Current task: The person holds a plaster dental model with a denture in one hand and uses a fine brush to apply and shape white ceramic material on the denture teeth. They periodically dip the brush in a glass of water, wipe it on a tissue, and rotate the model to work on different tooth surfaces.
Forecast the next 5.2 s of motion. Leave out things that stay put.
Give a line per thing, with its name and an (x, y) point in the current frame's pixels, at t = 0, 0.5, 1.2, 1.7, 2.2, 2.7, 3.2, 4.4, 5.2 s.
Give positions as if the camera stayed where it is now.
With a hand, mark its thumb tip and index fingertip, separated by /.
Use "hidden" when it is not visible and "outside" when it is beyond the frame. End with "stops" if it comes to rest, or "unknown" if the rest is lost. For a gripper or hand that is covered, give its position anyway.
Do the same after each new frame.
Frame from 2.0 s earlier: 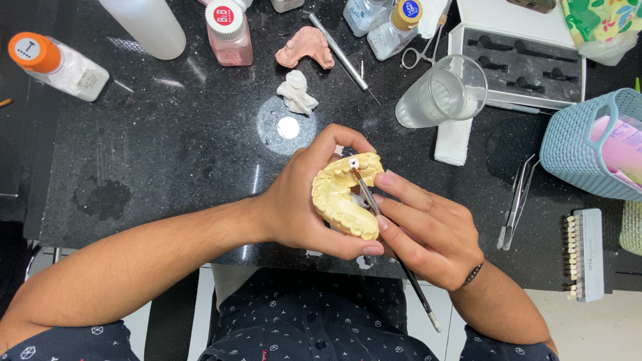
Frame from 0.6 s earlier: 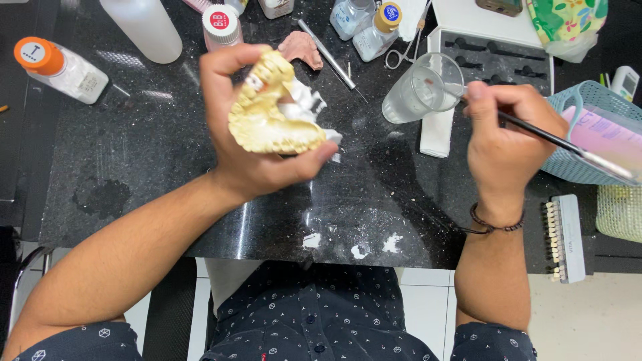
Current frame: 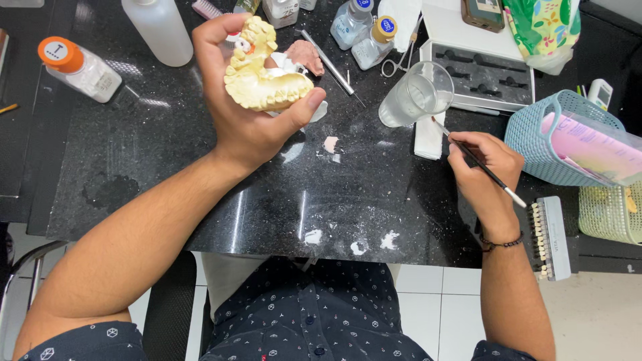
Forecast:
yellow plaster dental model with white base: (263, 72) (280, 79) (339, 184) (339, 187) stops
fine black-handled brush: (478, 162) (543, 167) (410, 221) (401, 234) (395, 232) (412, 232) (438, 226) (440, 229) (450, 226)
left hand: (316, 95)/(244, 31) (336, 105)/(277, 41) (368, 231)/(351, 142) (368, 233)/(352, 156) (368, 236)/(352, 156) (366, 234)/(350, 150) (364, 228)/(354, 146) (361, 225)/(354, 148) (358, 225)/(355, 150)
right hand: (454, 145)/(456, 139) (511, 132)/(497, 151) (371, 197)/(389, 185) (365, 219)/(383, 198) (364, 219)/(378, 195) (369, 201)/(392, 192) (386, 196)/(403, 190) stops

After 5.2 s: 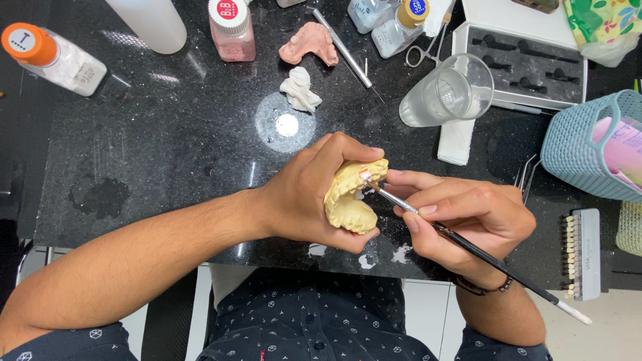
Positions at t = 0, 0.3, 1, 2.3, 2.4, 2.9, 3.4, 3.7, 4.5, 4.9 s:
yellow plaster dental model with white base: (351, 195) (352, 195) (351, 196) (349, 171) (347, 165) (377, 169) (356, 197) (345, 153) (348, 145) (348, 146)
fine black-handled brush: (478, 252) (487, 250) (485, 252) (448, 239) (470, 235) (468, 206) (425, 224) (466, 248) (420, 245) (417, 245)
left hand: (370, 233)/(372, 152) (367, 231)/(374, 156) (367, 234)/(373, 155) (374, 227)/(369, 140) (382, 217)/(361, 124) (367, 235)/(362, 138) (352, 159)/(397, 163) (324, 126)/(370, 129) (341, 159)/(365, 101) (341, 163)/(366, 104)
right hand: (410, 208)/(423, 206) (419, 213)/(436, 208) (414, 208)/(429, 206) (410, 194)/(432, 187) (438, 194)/(435, 172) (409, 177)/(429, 147) (369, 190)/(385, 168) (391, 209)/(407, 194) (363, 206)/(378, 200) (359, 200)/(373, 198)

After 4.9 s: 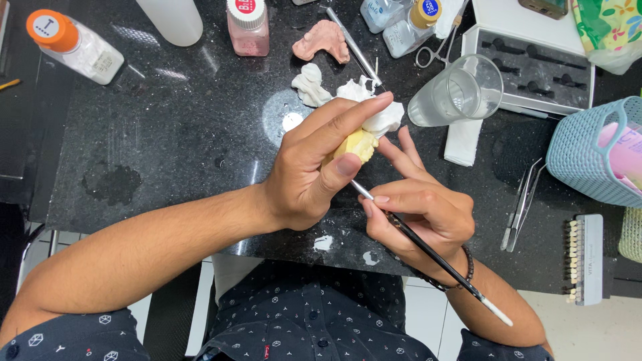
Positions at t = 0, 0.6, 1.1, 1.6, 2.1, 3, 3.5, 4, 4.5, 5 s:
fine black-handled brush: (423, 246) (427, 248) (422, 251) (420, 252) (423, 250) (427, 253) (425, 254) (435, 252) stops
left hand: (351, 160)/(377, 104) (357, 167)/(377, 108) (359, 165)/(378, 103) (358, 163)/(378, 104) (356, 164)/(376, 105) (362, 173)/(378, 110) (361, 173)/(379, 109) (360, 176)/(379, 113) stops

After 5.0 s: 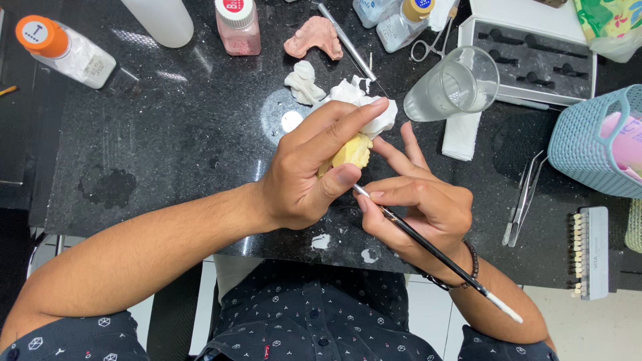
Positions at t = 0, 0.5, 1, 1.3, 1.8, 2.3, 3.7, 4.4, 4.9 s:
yellow plaster dental model with white base: (353, 148) (354, 149) (354, 151) (354, 150) (354, 149) (353, 150) (339, 130) (323, 80) (322, 74)
fine black-handled brush: (430, 248) (432, 248) (436, 248) (432, 247) (434, 246) (433, 247) (544, 188) (612, 140) (522, 175)
left hand: (353, 174)/(370, 108) (356, 175)/(373, 108) (353, 177)/(373, 109) (353, 174)/(373, 108) (354, 174)/(374, 106) (354, 174)/(373, 108) (319, 92)/(373, 73) (280, 34)/(335, 10) (284, 27)/(336, 2)
right hand: (362, 195)/(376, 197) (365, 194)/(378, 197) (367, 194)/(380, 197) (363, 195)/(376, 197) (366, 192)/(377, 196) (364, 195)/(375, 197) (517, 143)/(523, 150) (573, 82)/(567, 89) (496, 146)/(500, 144)

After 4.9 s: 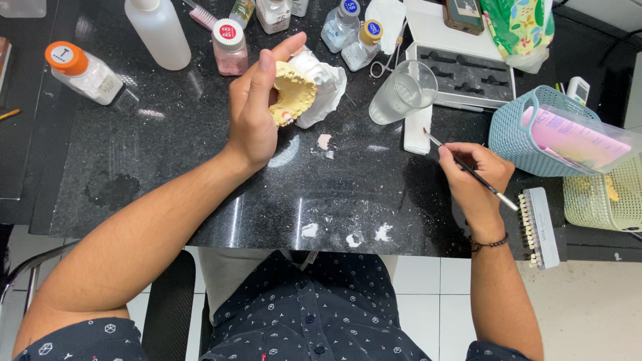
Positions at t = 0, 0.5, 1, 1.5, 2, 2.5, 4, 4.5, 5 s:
yellow plaster dental model with white base: (296, 92) (309, 108) (330, 125) (329, 132) (328, 133) (316, 118) (318, 132) stops
fine black-handled brush: (470, 170) (494, 190) (396, 203) (396, 205) (400, 206) (395, 188) (397, 201) stops
left hand: (264, 56)/(303, 38) (292, 86)/(326, 60) (320, 126)/(341, 92) (325, 137)/(343, 101) (327, 140)/(344, 102) (303, 118)/(325, 80) (310, 146)/(327, 97) stops
right hand: (446, 149)/(449, 147) (426, 156)/(439, 152) (335, 165)/(349, 170) (334, 167)/(349, 175) (335, 166)/(350, 175) (334, 167)/(336, 152) (322, 167)/(335, 170) stops

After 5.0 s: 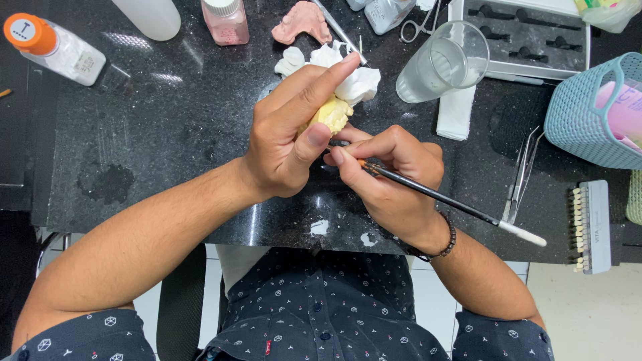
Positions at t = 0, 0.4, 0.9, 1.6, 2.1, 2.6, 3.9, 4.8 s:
yellow plaster dental model with white base: (333, 113) (333, 113) (334, 115) (334, 115) (315, 91) (308, 81) (324, 96) (335, 107)
fine black-handled brush: (429, 192) (430, 191) (431, 192) (431, 194) (552, 167) (577, 86) (429, 195) (414, 209)
left hand: (324, 128)/(346, 61) (324, 127)/(344, 65) (325, 131)/(349, 66) (325, 130)/(346, 67) (292, 94)/(317, 35) (283, 83)/(308, 21) (302, 77)/(339, 40) (314, 88)/(355, 58)
right hand: (339, 151)/(352, 156) (337, 152)/(352, 159) (339, 151)/(352, 156) (336, 153)/(351, 158) (490, 104)/(499, 101) (496, 60)/(507, 68) (361, 158)/(366, 147) (343, 159)/(357, 157)

